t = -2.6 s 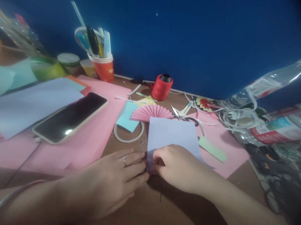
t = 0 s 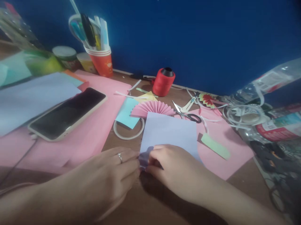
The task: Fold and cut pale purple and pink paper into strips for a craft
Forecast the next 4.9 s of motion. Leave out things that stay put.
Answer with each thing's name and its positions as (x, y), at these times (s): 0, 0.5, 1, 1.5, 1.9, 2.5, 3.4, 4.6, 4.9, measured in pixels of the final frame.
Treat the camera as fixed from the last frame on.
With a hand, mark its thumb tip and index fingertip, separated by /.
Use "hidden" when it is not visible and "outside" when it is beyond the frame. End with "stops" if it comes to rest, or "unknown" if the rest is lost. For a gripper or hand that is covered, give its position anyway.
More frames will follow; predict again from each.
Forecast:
right hand: (152, 166)/(155, 173) (158, 169)/(166, 175) (160, 166)/(160, 173) (160, 166)/(166, 175) (156, 162)/(164, 173) (159, 163)/(166, 173) (169, 171)/(177, 176) (169, 170)/(175, 178) (170, 170)/(175, 178)

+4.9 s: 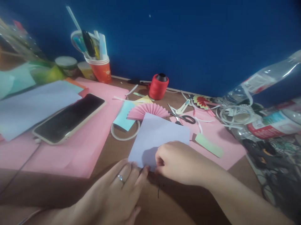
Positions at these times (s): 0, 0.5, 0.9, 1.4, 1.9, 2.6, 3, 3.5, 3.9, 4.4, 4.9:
pale purple folded paper sheet: (160, 141) (160, 142) (160, 142) (160, 143) (160, 144) (163, 143) (163, 143) (165, 143) (163, 144) (153, 144) (152, 147)
left hand: (146, 204)/(146, 174) (147, 205)/(151, 173) (146, 204)/(154, 172) (142, 203)/(156, 171) (152, 204)/(166, 176) (165, 206)/(173, 180) (174, 211)/(183, 182) (181, 214)/(190, 184) (153, 198)/(171, 180) (119, 194)/(135, 180) (115, 187)/(136, 180)
right hand: (165, 169)/(170, 176) (177, 174)/(180, 178) (181, 172)/(183, 177) (190, 176)/(189, 179) (193, 181)/(191, 183) (195, 176)/(196, 181) (195, 170)/(194, 178) (193, 170)/(194, 177) (176, 181)/(186, 172) (186, 178)/(187, 164) (190, 170)/(192, 174)

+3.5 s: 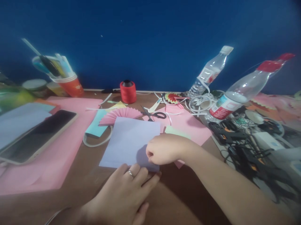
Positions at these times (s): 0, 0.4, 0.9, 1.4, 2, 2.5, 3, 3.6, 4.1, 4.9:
pale purple folded paper sheet: (133, 142) (133, 144) (125, 145) (123, 148) (123, 148) (123, 148) (125, 147) (129, 142) (130, 137) (131, 137)
left hand: (149, 202)/(159, 174) (123, 194)/(141, 174) (91, 198)/(107, 182) (88, 193)/(108, 182) (65, 191)/(96, 189) (64, 193)/(96, 189) (83, 195)/(108, 182) (123, 190)/(131, 167) (121, 175)/(129, 156) (128, 184)/(135, 160)
right hand: (156, 160)/(159, 166) (144, 173)/(156, 164) (156, 170)/(157, 156) (156, 161)/(160, 165) (159, 162)/(161, 165) (158, 163)/(160, 164) (158, 166)/(160, 166) (159, 164)/(160, 167) (149, 159)/(152, 163) (151, 162)/(153, 163)

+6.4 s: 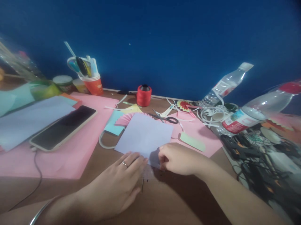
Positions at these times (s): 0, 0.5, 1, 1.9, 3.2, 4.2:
left hand: (140, 184)/(148, 164) (140, 185)/(151, 164) (142, 188)/(153, 166) (141, 191)/(158, 171) (121, 184)/(142, 163) (130, 164)/(130, 167)
right hand: (166, 167)/(165, 171) (165, 168)/(166, 170) (167, 166)/(168, 170) (169, 165)/(169, 170) (158, 173)/(162, 157) (167, 146)/(166, 145)

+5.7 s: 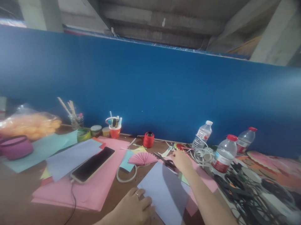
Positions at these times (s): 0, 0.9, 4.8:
pale purple folded paper sheet: (166, 191) (173, 201) (173, 201)
white utility knife: (167, 152) (171, 161) (171, 172)
left hand: (149, 220)/(154, 210) (144, 221)/(153, 195) (145, 213)/(143, 188)
right hand: (170, 159)/(172, 156) (169, 160)/(169, 154) (173, 173)/(169, 172)

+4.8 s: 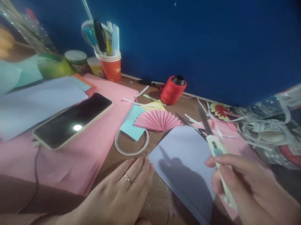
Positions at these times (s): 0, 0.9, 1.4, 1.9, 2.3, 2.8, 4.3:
pale purple folded paper sheet: (184, 166) (179, 141) (175, 143) (176, 144) stops
white utility knife: (220, 166) (251, 157) (229, 149) (224, 148) (228, 147) (226, 148) (220, 146)
left hand: (155, 212)/(154, 171) (143, 207)/(161, 170) (155, 209)/(156, 175) (144, 196)/(153, 174) (141, 196)/(152, 174) (141, 198)/(150, 181) (143, 199)/(153, 176)
right hand: (225, 168)/(213, 163) (224, 148)/(218, 150) (222, 145)/(213, 146) (216, 142)/(207, 147) (210, 145)/(211, 146) (204, 141)/(206, 147) (222, 136)/(206, 130)

